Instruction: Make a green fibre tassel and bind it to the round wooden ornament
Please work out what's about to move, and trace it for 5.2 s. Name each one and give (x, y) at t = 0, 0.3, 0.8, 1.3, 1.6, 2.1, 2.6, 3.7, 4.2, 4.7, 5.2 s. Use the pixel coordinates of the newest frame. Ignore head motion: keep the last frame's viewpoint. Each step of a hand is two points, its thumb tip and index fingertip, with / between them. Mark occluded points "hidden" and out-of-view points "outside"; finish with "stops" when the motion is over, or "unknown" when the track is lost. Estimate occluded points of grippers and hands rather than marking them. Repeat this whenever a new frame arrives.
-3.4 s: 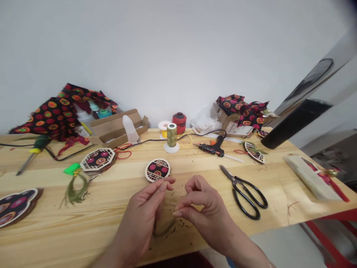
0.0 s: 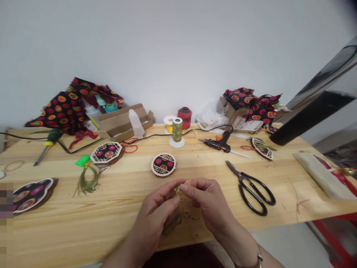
green fibre bundle: (175, 216) (175, 217) (181, 206) (177, 212) (176, 212) (178, 211) (177, 220) (175, 222) (175, 226) stops
left hand: (181, 197)/(183, 182) (180, 198)/(184, 181) (181, 197)/(188, 177) (177, 201)/(179, 177) (177, 195)/(176, 175) (182, 195)/(181, 178) (187, 195)/(191, 200) (185, 194)/(186, 208) (185, 196)/(189, 206) stops
right hand: (182, 187)/(184, 196) (181, 188)/(186, 200) (180, 185)/(181, 195) (182, 184)/(184, 195) (182, 184)/(184, 195) (182, 184)/(183, 196) (183, 185)/(185, 194) (186, 194)/(187, 192) (189, 187)/(191, 198) (189, 186)/(192, 197) (193, 188)/(187, 186)

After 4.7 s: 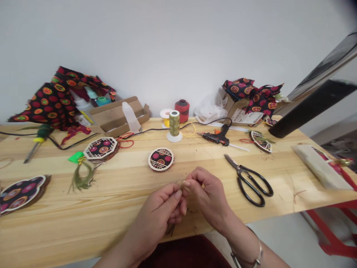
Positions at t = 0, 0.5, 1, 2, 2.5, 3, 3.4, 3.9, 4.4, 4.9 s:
green fibre bundle: (171, 222) (172, 222) (172, 223) (173, 224) (172, 226) (171, 228) (171, 229) (172, 230) (173, 224) (172, 232)
left hand: (184, 191)/(187, 201) (184, 190)/(187, 200) (184, 192)/(186, 206) (185, 190)/(187, 205) (186, 191)/(190, 201) (186, 190)/(189, 202) (187, 192)/(191, 204) (186, 193)/(190, 206) (185, 190)/(189, 201) (189, 198)/(191, 211)
right hand: (186, 180)/(189, 191) (190, 182)/(184, 181) (187, 184)/(184, 192) (189, 184)/(185, 192) (192, 181)/(189, 188) (184, 195)/(179, 188) (182, 193)/(181, 188) (182, 186)/(187, 194) (191, 181)/(184, 179) (187, 197)/(189, 197)

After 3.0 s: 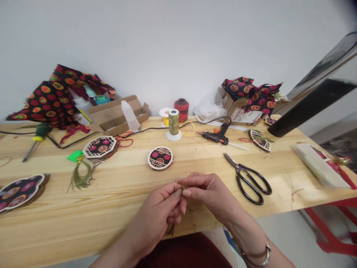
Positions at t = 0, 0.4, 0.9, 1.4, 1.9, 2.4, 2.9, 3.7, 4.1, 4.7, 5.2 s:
green fibre bundle: (170, 226) (170, 226) (171, 228) (172, 222) (171, 229) (171, 229) (172, 228) (173, 210) (166, 207) (165, 209) (163, 203)
left hand: (185, 188)/(188, 200) (186, 191)/(190, 202) (185, 191)/(189, 204) (183, 188)/(188, 199) (188, 196)/(190, 209) (190, 199)/(192, 212) (183, 200)/(192, 200) (178, 182)/(179, 190) (172, 176)/(173, 181) (167, 174)/(170, 179) (160, 171)/(163, 172)
right hand: (182, 193)/(178, 186) (181, 191)/(179, 186) (180, 184)/(185, 192) (190, 179)/(183, 177) (185, 195)/(188, 195) (185, 198)/(181, 186) (184, 191)/(187, 195) (185, 185)/(176, 172) (179, 190)/(184, 202) (178, 188)/(180, 198) (187, 187)/(180, 181)

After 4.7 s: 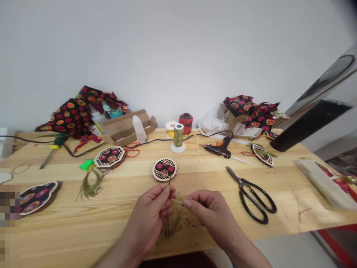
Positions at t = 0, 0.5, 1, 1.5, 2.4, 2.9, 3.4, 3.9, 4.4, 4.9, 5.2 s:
green fibre bundle: (170, 222) (169, 215) (170, 209) (169, 194) (158, 204) (163, 200) (164, 204) (163, 203) (166, 201) (173, 203) (172, 204)
black-handled scissors: (250, 193) (250, 193) (250, 193) (250, 193) (250, 193) (250, 193) (250, 193) (250, 193) (248, 190) (215, 231) (209, 230)
left hand: (173, 186)/(175, 191) (166, 183)/(169, 184) (167, 187)/(173, 181) (160, 184)/(159, 185) (112, 192)/(118, 186) (182, 222)/(191, 198) (181, 220)/(194, 204) (180, 212)/(185, 218) (176, 204)/(179, 209) stops
right hand: (183, 201)/(185, 211) (192, 200)/(184, 194) (172, 194)/(160, 187) (181, 197)/(179, 209) (193, 201)/(194, 213) (191, 212)/(188, 231) (190, 213)/(185, 225) (212, 188)/(207, 185) (257, 201)/(254, 191) (219, 258)/(215, 245) (215, 255)/(210, 257)

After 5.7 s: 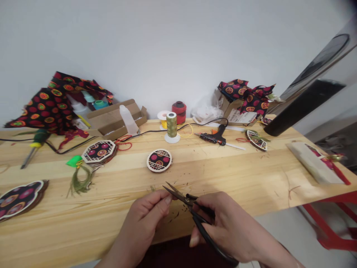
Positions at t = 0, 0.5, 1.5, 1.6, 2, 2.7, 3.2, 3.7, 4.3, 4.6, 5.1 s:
green fibre bundle: (159, 191) (160, 191) (159, 185) (158, 185) (161, 186) (160, 188) (163, 174) (167, 184) stops
black-handled scissors: (198, 212) (199, 212) (229, 185) (243, 173) (251, 173) stops
left hand: (171, 196)/(173, 209) (171, 195)/(173, 211) (161, 184)/(166, 190) (160, 184)/(164, 190) (162, 186)/(167, 194) (160, 186)/(165, 194) (165, 172)/(173, 175) (168, 174)/(176, 179) stops
right hand: (199, 232)/(199, 235) (202, 227)/(196, 239) (222, 191)/(226, 194) (238, 177)/(245, 182) (219, 185)/(213, 185) (196, 194)/(195, 202) (181, 185)/(183, 192) (177, 189)/(175, 196) (182, 190)/(177, 198) stops

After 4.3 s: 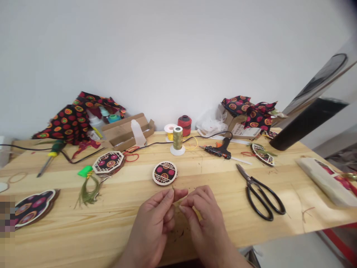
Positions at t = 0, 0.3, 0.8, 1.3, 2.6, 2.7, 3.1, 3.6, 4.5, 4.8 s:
green fibre bundle: (174, 199) (174, 200) (175, 200) (176, 201) (183, 199) (185, 200) (185, 200) (187, 202) (186, 201) (187, 205)
left hand: (176, 190)/(183, 193) (176, 190)/(183, 193) (177, 190)/(184, 193) (179, 192)/(185, 195) (186, 200)/(188, 217) (188, 201)/(188, 220) (189, 202)/(191, 216) (188, 201)/(194, 212) (188, 204)/(192, 214) (189, 203)/(196, 207)
right hand: (189, 206)/(183, 215) (188, 206)/(183, 214) (188, 206)/(183, 215) (188, 207)/(184, 217) (188, 200)/(188, 201) (187, 201)/(184, 195) (187, 198)/(191, 205) (190, 194)/(193, 203) (187, 209)/(185, 196) (189, 204)/(189, 204)

